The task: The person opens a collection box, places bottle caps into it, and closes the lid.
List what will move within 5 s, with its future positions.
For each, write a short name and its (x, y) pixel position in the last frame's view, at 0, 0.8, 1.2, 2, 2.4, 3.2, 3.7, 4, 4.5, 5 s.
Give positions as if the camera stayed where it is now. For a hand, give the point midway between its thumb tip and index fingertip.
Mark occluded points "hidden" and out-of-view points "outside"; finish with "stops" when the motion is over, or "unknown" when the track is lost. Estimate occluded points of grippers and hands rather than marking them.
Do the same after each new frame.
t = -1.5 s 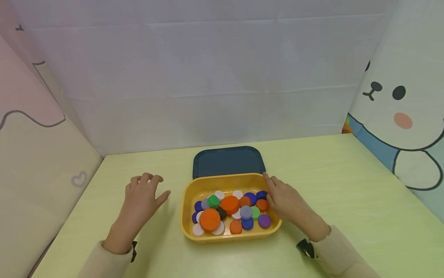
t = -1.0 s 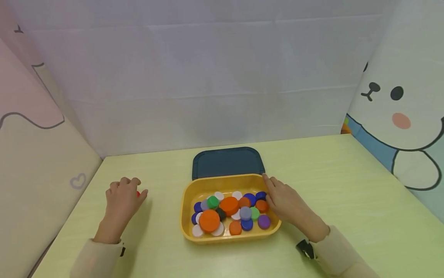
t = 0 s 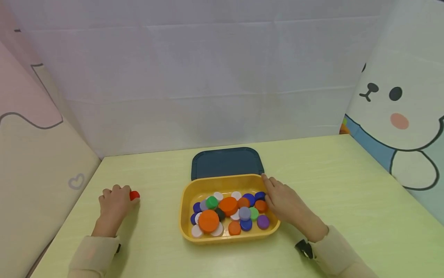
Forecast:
red bottle cap: (134, 196) (149, 186) (183, 187) (227, 218) (227, 222) stops
left hand: (132, 198) (147, 188) (182, 190) (227, 219) (228, 224) (226, 219) (208, 184) (194, 165) (188, 163) (191, 170)

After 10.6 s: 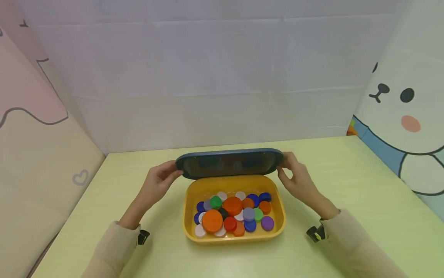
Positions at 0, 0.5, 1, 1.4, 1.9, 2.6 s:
dark blue box lid: (230, 164) (230, 193) (232, 203) stops
left hand: (183, 170) (182, 199) (184, 211) (184, 215) (196, 199) (201, 199)
right hand: (277, 163) (272, 189) (274, 197) (276, 200) (263, 192) (265, 190)

